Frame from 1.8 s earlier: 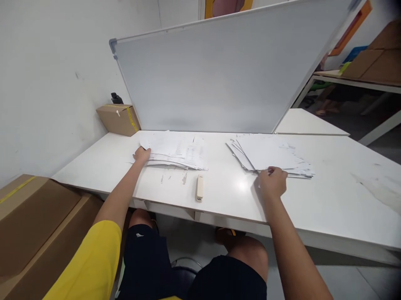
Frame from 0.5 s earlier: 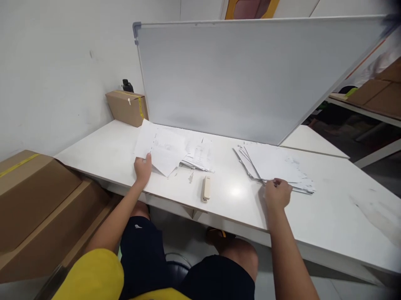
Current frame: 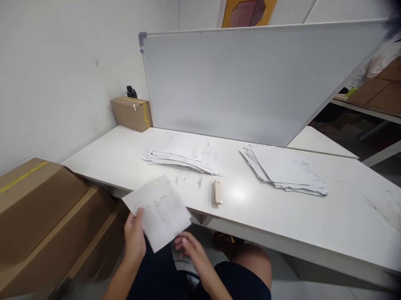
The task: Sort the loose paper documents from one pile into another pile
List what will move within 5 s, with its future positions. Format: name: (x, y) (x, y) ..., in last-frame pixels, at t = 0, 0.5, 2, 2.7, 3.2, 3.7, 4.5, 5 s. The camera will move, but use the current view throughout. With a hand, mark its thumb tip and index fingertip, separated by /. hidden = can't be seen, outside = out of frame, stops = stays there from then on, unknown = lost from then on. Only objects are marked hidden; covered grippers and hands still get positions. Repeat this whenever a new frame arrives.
white printed paper set with a row of dark marks: (157, 212) (168, 210) (172, 172) (183, 200) (240, 237) (249, 230) (253, 226) (280, 221)
left hand: (142, 207)/(141, 203) (149, 214)/(152, 203) (147, 170)/(145, 167) (154, 192)/(150, 188) (197, 222)/(203, 221) (221, 204)/(230, 190) (220, 205)/(232, 198) (222, 212)/(232, 195)
right hand: (180, 238)/(174, 236) (189, 223)/(186, 216) (195, 183)/(198, 177) (207, 216)/(203, 210) (270, 251)/(268, 242) (281, 246)/(279, 237) (283, 240)/(281, 235) (312, 240)/(312, 235)

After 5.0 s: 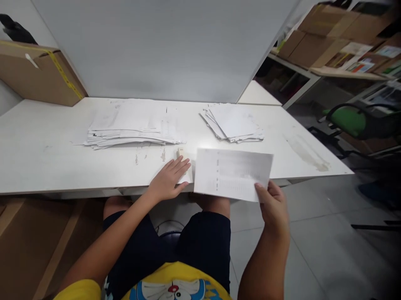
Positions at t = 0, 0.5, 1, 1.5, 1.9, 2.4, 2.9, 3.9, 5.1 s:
white printed paper set with a row of dark marks: (233, 174) (235, 145) (235, 124) stops
white paper set with a round stamp: hidden hidden (130, 124) (114, 131) (124, 136) (124, 132) (127, 131) (152, 209) (128, 177)
left hand: (187, 183)/(193, 164) (185, 183)/(191, 166) (143, 146)/(144, 133) (126, 138)/(119, 132) (132, 149)/(134, 136) (131, 147)/(137, 138) (124, 142)/(129, 134) (155, 223)/(168, 218) (89, 165)/(91, 146)

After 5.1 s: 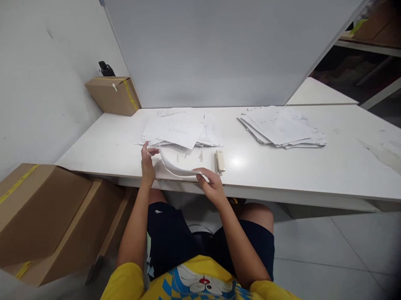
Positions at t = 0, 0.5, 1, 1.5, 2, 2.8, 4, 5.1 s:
white paper set with a round stamp: (175, 166) (181, 168) (197, 180) (251, 194) (263, 191) (259, 189) hidden (286, 125)
left hand: (147, 155)/(147, 141) (147, 164)/(155, 157) (165, 175)/(161, 177) (209, 185)/(207, 187) (211, 174)/(227, 164) (206, 174)/(227, 165) (207, 176)/(226, 165) (187, 146)/(191, 143)
right hand: (197, 174)/(191, 173) (201, 171)/(203, 166) (219, 191)/(215, 183) (276, 198)/(273, 187) (285, 194)/(282, 184) (284, 196)/(282, 185) unknown

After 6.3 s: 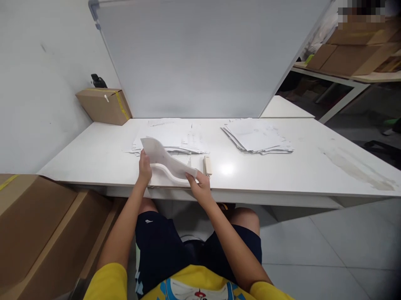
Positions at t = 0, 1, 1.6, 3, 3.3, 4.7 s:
white paper set with faint print: (167, 161) (173, 170) (235, 200) hidden (275, 142) (261, 134)
left hand: (145, 154)/(151, 147) (146, 152)/(148, 153) (201, 163)/(204, 156) (214, 163)/(215, 166) (213, 163)/(215, 166) (169, 150)/(167, 141)
right hand: (187, 172)/(182, 176) (188, 184)/(183, 182) (252, 208)/(254, 210) unknown

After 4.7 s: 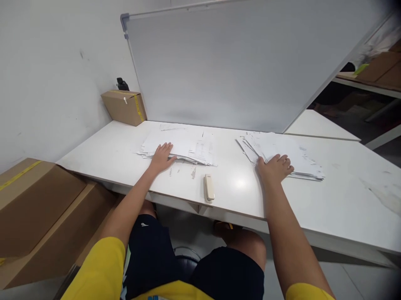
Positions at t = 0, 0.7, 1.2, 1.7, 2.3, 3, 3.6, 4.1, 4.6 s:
white paper set with centered text: (168, 142) (149, 136) (134, 145) (140, 162) (161, 190) (164, 162) (164, 169) (201, 232) (243, 235)
mostly blank white paper sheet: hidden (159, 130) (152, 141) (180, 157) (171, 145) stops
left hand: (174, 157)/(174, 146) (142, 144)/(145, 151) (143, 152)/(141, 151) (140, 179)/(145, 175) (155, 199)/(156, 198) (131, 170)/(124, 164) (145, 161)/(145, 159) (160, 210)/(164, 207) (224, 192)/(226, 179)
right hand: (261, 159)/(277, 155) (262, 160)/(269, 158) (253, 153)/(257, 146) (205, 156)/(203, 159) (165, 205)/(163, 200) (186, 179)/(185, 177) (181, 178)/(181, 173) (229, 241)/(224, 238) (274, 253)/(267, 245)

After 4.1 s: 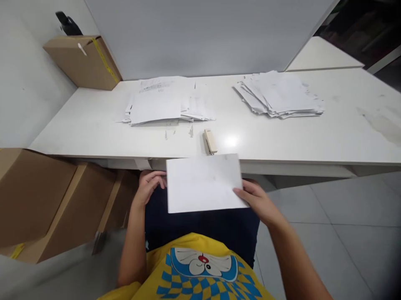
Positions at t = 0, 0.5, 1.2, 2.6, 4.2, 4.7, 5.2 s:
white paper set with centered text: (204, 183) (244, 177) (249, 172) (318, 101) (286, 89) stops
mostly blank white paper sheet: (157, 106) (157, 106) (157, 106) (157, 106) (149, 101) (160, 128) (187, 134)
left hand: (159, 175)/(163, 172) (224, 142)/(224, 129) (221, 137)/(228, 137) (216, 137)/(223, 139) (148, 110)/(148, 112) (134, 123)/(139, 118) (159, 123)/(164, 124)
right hand: (232, 185)/(226, 184) (271, 185)/(262, 181) (280, 181)/(273, 176) (321, 134)/(336, 142) unknown

